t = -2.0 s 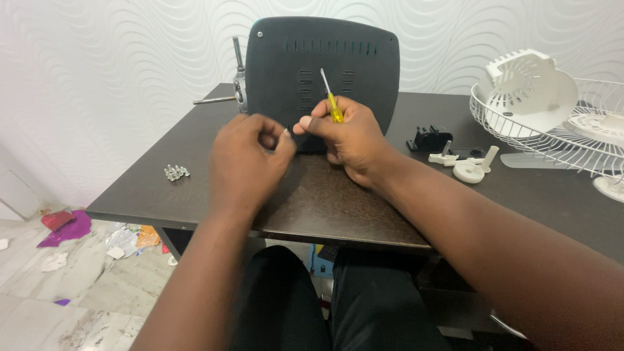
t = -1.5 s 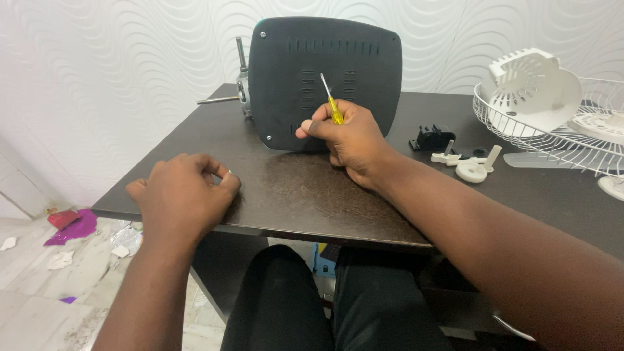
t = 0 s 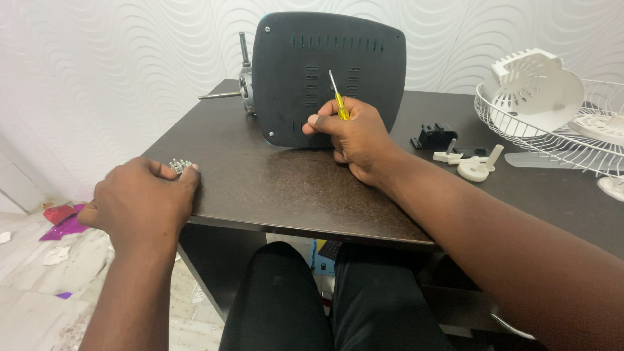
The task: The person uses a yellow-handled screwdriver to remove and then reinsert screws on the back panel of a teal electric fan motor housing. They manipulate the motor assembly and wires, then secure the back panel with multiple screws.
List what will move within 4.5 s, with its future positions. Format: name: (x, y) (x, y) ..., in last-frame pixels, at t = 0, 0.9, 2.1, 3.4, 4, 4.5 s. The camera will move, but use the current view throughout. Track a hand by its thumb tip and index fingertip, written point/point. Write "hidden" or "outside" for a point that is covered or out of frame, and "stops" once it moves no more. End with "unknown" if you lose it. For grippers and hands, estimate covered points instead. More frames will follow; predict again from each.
yellow-handled screwdriver: (339, 99) (340, 99) (348, 94) (348, 122) (332, 144) (336, 145)
teal fan housing with dark vented panel: (330, 80) (330, 80) (330, 80) (359, 68) stops
small silver screw: (271, 134) (271, 134) (271, 134) (271, 134) (271, 134) (319, 127)
left hand: (194, 176)/(175, 190) (198, 172)/(177, 194) (274, 115)/(256, 138) (304, 66)/(306, 88) (301, 68)/(307, 85) (297, 68)/(307, 83)
right hand: (311, 118)/(322, 117) (312, 118)/(322, 117) (327, 108)/(331, 110) (348, 105)/(341, 114) (328, 124)/(314, 142) (329, 127)/(319, 144)

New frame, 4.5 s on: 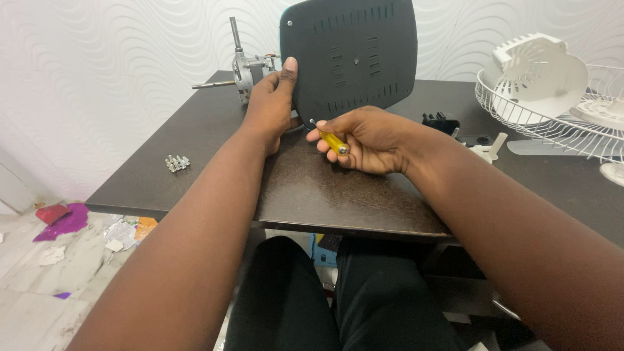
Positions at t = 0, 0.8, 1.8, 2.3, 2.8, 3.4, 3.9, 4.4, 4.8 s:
right hand: (323, 121)/(313, 139) (321, 120)/(316, 134) (321, 126)/(327, 127) (310, 129)/(315, 135) (312, 122)/(319, 130) (320, 112)/(325, 122) (328, 133)/(325, 126) stops

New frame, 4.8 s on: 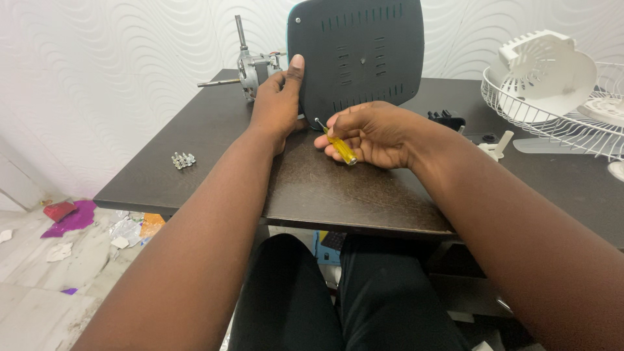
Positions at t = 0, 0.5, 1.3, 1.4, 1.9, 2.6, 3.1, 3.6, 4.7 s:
yellow-handled screwdriver: (337, 143) (345, 140) (343, 136) (343, 136) (339, 133) (348, 136) (349, 137) (348, 133) (343, 131)
right hand: (332, 126)/(330, 125) (321, 126)/(327, 126) (337, 115)/(335, 122) (338, 114)/(334, 125) (333, 112)/(330, 121) (332, 114)/(332, 118) (333, 121)/(329, 120) (338, 115)/(334, 122) (335, 108)/(329, 118)

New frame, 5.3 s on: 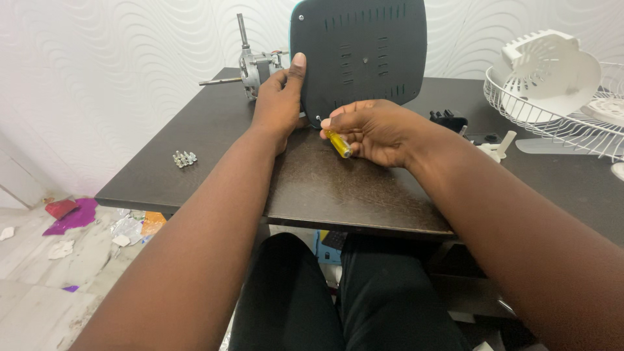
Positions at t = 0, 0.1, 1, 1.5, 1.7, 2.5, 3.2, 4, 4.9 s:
yellow-handled screwdriver: (335, 139) (334, 142) (336, 126) (337, 141) (351, 123) (337, 106) stops
right hand: (322, 121)/(326, 124) (325, 124)/(328, 122) (331, 110)/(326, 117) (327, 117)/(326, 124) (338, 109)/(335, 109) (322, 123)/(328, 120) stops

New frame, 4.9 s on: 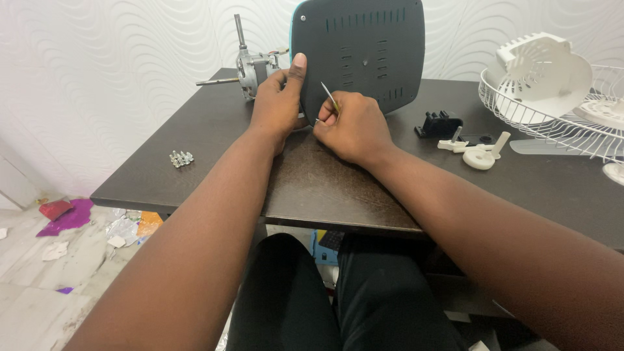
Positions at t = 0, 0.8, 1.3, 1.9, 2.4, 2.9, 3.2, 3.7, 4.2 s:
yellow-handled screwdriver: (336, 106) (330, 108) (331, 107) (332, 107) (347, 99) (340, 104) (337, 107) (331, 111) (332, 111)
small silver screw: (317, 120) (317, 119) (317, 119) (317, 115) (317, 112) (307, 115) (302, 123) hidden hidden
left hand: (298, 56)/(308, 80) (298, 57)/(308, 79) (299, 57)/(309, 79) (301, 57)/(309, 78) (309, 77)/(295, 79) (309, 118)/(303, 121) (297, 119)/(293, 121) (219, 158)/(215, 153) (180, 168)/(174, 169)
right hand: (320, 123)/(326, 122) (319, 123)/(327, 125) (321, 122)/(325, 118) (316, 123)/(325, 121) (315, 117)/(325, 109) (307, 121)/(322, 110) (302, 128)/(316, 112) (302, 130)/(313, 118) (301, 131)/(313, 120)

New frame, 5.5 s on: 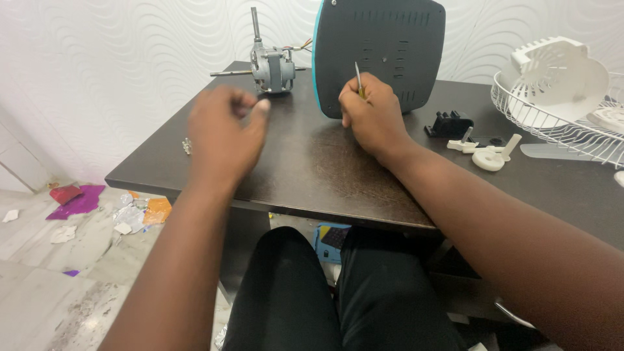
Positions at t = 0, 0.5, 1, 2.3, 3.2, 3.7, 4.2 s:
yellow-handled screwdriver: (362, 92) (361, 81) (365, 71) (361, 30) (373, 14) (364, 19) (366, 19)
small silver screw: (333, 2) (333, 2) (333, 2) (341, 22) (345, 23) stops
left hand: (262, 106)/(248, 108) (331, 54)/(314, 48) (344, 72)/(331, 62) (351, 74)/(334, 50) (351, 73)/(336, 42) stops
right hand: (347, 93)/(346, 102) (349, 82)/(345, 76) (358, 72)/(366, 58) (372, 25)/(378, 38) (368, 27)/(388, 32) (375, 1)/(383, 16) (384, 4)/(388, 29)

